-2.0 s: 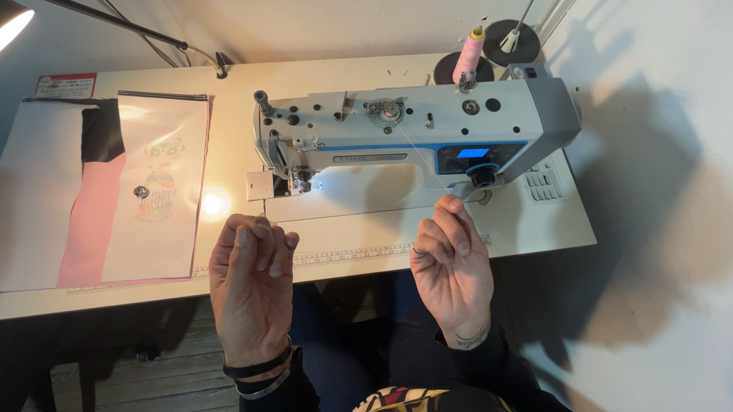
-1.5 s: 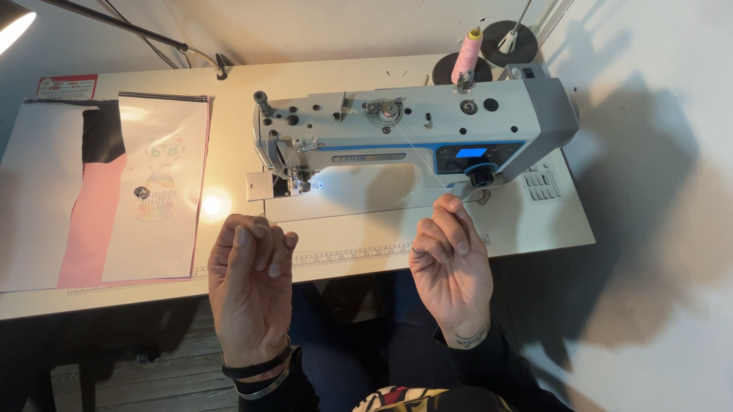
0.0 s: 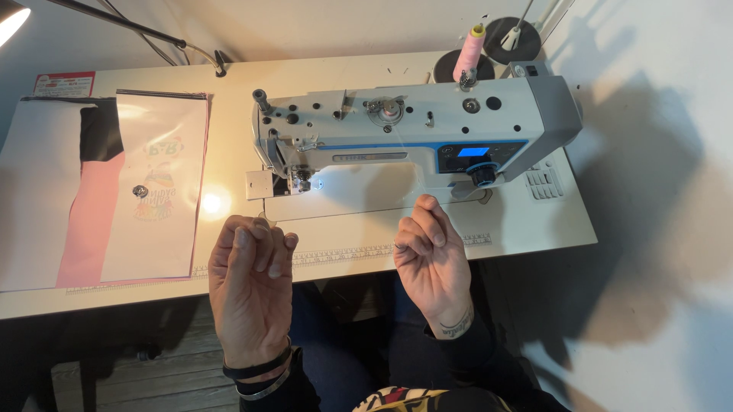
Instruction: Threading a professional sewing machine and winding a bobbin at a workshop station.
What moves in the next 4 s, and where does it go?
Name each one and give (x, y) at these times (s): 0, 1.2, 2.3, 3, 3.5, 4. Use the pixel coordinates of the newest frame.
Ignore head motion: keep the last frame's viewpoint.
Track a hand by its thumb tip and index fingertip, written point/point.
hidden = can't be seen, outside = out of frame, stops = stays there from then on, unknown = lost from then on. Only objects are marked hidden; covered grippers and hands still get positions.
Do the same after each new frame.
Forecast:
right hand: (435, 202)/(435, 208) (443, 200)/(444, 206) (456, 204)/(457, 211) (460, 202)/(462, 211) (462, 203)/(465, 212) (473, 203)/(466, 203)

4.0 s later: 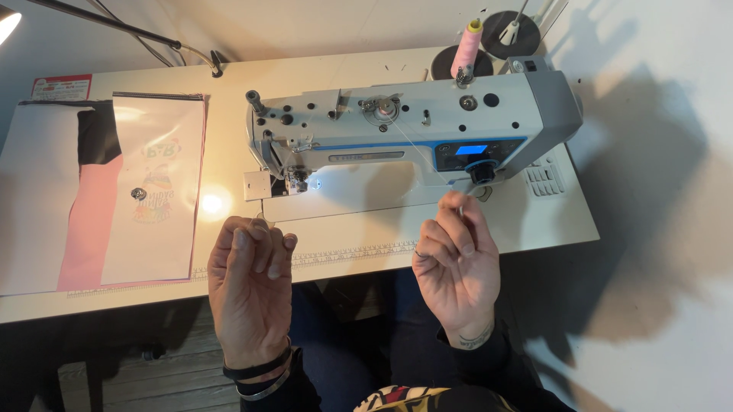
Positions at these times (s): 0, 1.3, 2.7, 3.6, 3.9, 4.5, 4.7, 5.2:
pale pink sewing thread: (425, 161) (367, 228) (459, 164) (329, 297) (325, 306) stops
left hand: (239, 232)/(257, 234) (236, 219)/(254, 222) (204, 262)/(224, 265) (136, 326)/(161, 331) (124, 333)/(152, 343) (120, 328)/(147, 340) (116, 329)/(144, 341) (112, 325)/(141, 340)
right hand: (471, 202)/(464, 203) (568, 168)/(524, 123) (535, 207)/(529, 187) (492, 225)/(489, 223) (492, 233)/(489, 234) (503, 243)/(505, 247) (508, 245)/(508, 248) (499, 239)/(498, 241)

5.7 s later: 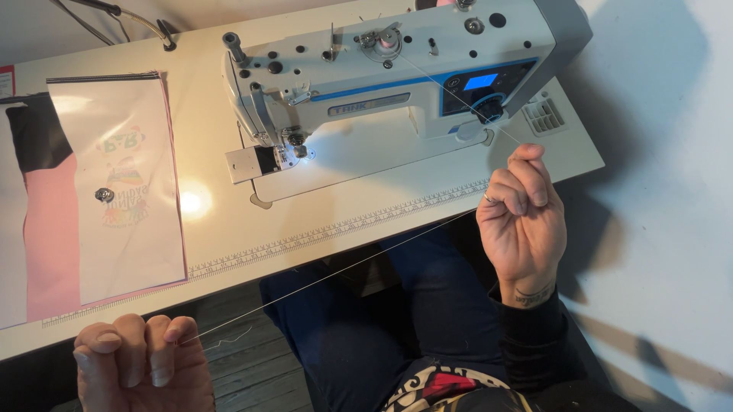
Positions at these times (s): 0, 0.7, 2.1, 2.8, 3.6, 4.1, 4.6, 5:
right hand: (536, 155)/(540, 153) (544, 155)/(548, 153) (553, 155)/(561, 154) (555, 155)/(563, 152) (561, 157)/(571, 155) (573, 158)/(582, 164) (553, 156)/(561, 154) (558, 155)/(567, 152)

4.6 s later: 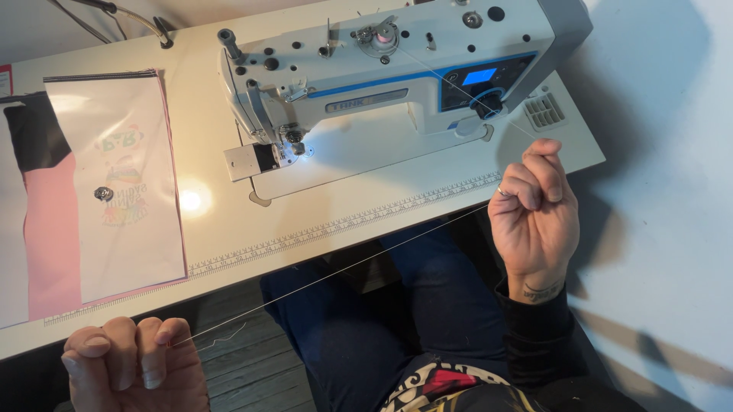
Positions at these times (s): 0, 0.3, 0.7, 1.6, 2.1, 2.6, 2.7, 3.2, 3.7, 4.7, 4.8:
right hand: (552, 151)/(559, 148) (556, 149)/(565, 146) (559, 150)/(568, 148) (574, 152)/(584, 158) (572, 151)/(581, 157) (565, 150)/(574, 152) (556, 149)/(565, 151) (566, 150)/(575, 152) stops

